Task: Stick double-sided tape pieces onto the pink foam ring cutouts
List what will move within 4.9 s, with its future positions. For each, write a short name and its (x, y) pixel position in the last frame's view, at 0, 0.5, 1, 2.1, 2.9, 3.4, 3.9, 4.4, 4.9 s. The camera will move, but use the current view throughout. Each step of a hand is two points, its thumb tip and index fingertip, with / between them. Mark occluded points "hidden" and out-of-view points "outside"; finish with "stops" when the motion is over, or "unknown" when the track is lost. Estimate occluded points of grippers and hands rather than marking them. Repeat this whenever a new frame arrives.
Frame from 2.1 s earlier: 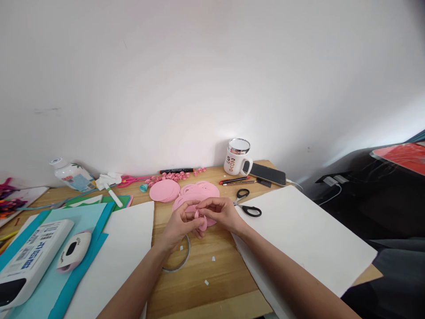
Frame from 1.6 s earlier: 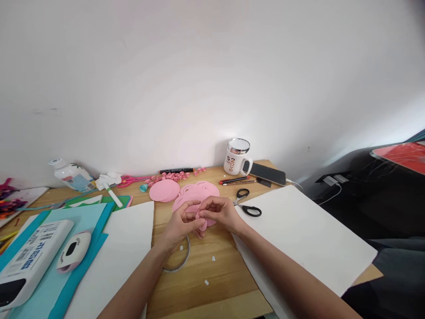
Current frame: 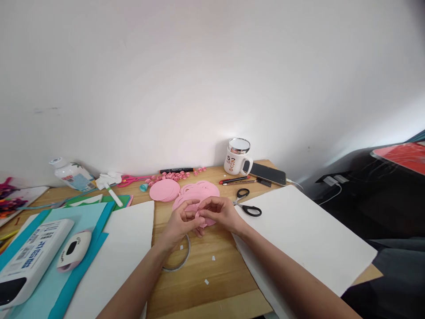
left hand: (207, 219)/(201, 203) (206, 219)/(200, 202) (201, 210)/(204, 203) (200, 210)/(198, 208) (195, 207)/(195, 203) (194, 205)/(194, 203) (199, 209)/(197, 205) (201, 209)/(200, 205) (202, 212)/(200, 205)
right hand: (201, 214)/(200, 212) (202, 212)/(197, 209) (202, 212)/(202, 212) (200, 213)/(200, 210) (198, 216)/(192, 213) (198, 213)/(194, 211) (201, 207)/(199, 208) (202, 209)/(201, 203) (203, 211)/(200, 204)

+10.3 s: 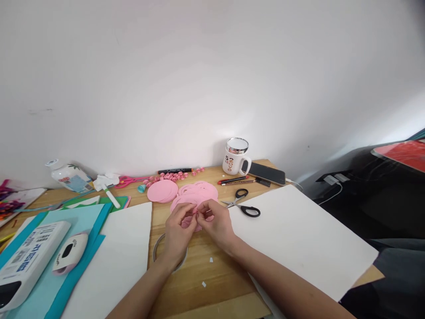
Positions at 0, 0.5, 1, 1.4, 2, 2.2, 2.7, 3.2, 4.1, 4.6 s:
pink spiral cutout: (195, 212) (196, 210) (197, 209) (190, 208) (175, 200) (181, 202) (169, 199) (166, 199) stops
double-sided tape roll: (170, 252) (170, 252) (170, 252) (170, 252) (174, 238) (183, 221) (183, 216) (181, 215) stops
black-handled scissors: (240, 204) (240, 204) (240, 204) (240, 204) (240, 204) (240, 204) (239, 204) (240, 203) (201, 210) (201, 205)
left hand: (197, 215)/(198, 206) (201, 213)/(199, 205) (198, 212)/(199, 206) (190, 208)/(190, 201) (179, 203)/(179, 195) (183, 206)/(185, 198) (172, 200)/(168, 191) (169, 200)/(164, 191) (167, 201)/(163, 193) (165, 201)/(162, 193)
right hand: (201, 214)/(197, 212) (200, 211)/(201, 208) (199, 212)/(199, 210) (197, 210)/(194, 208) (188, 238)/(183, 237) (193, 227)/(186, 225) (257, 210)/(238, 200) (253, 201)/(237, 192) (199, 218)/(199, 207) (200, 219)/(200, 200)

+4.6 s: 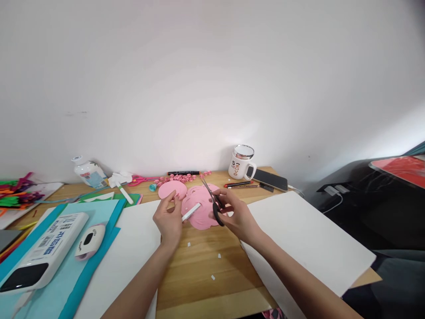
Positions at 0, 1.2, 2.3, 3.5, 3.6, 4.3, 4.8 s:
pink spiral cutout: (177, 196) (179, 196) (193, 203) (203, 207) stops
double-sided tape roll: (191, 209) (189, 211) (196, 216) (200, 234) stops
black-handled scissors: (214, 200) (210, 219) (248, 204) (250, 199) stops
left hand: (179, 197)/(175, 190) (180, 197)/(177, 191) (193, 211)/(200, 202) (205, 206)/(206, 203) (206, 207)/(206, 202) (207, 208)/(208, 203) (207, 208)/(209, 205)
right hand: (212, 214)/(212, 196) (205, 231)/(206, 221) (258, 211)/(245, 201) (225, 198)/(227, 203) (216, 200)/(217, 205) (209, 207)/(210, 211) (208, 209)/(209, 211)

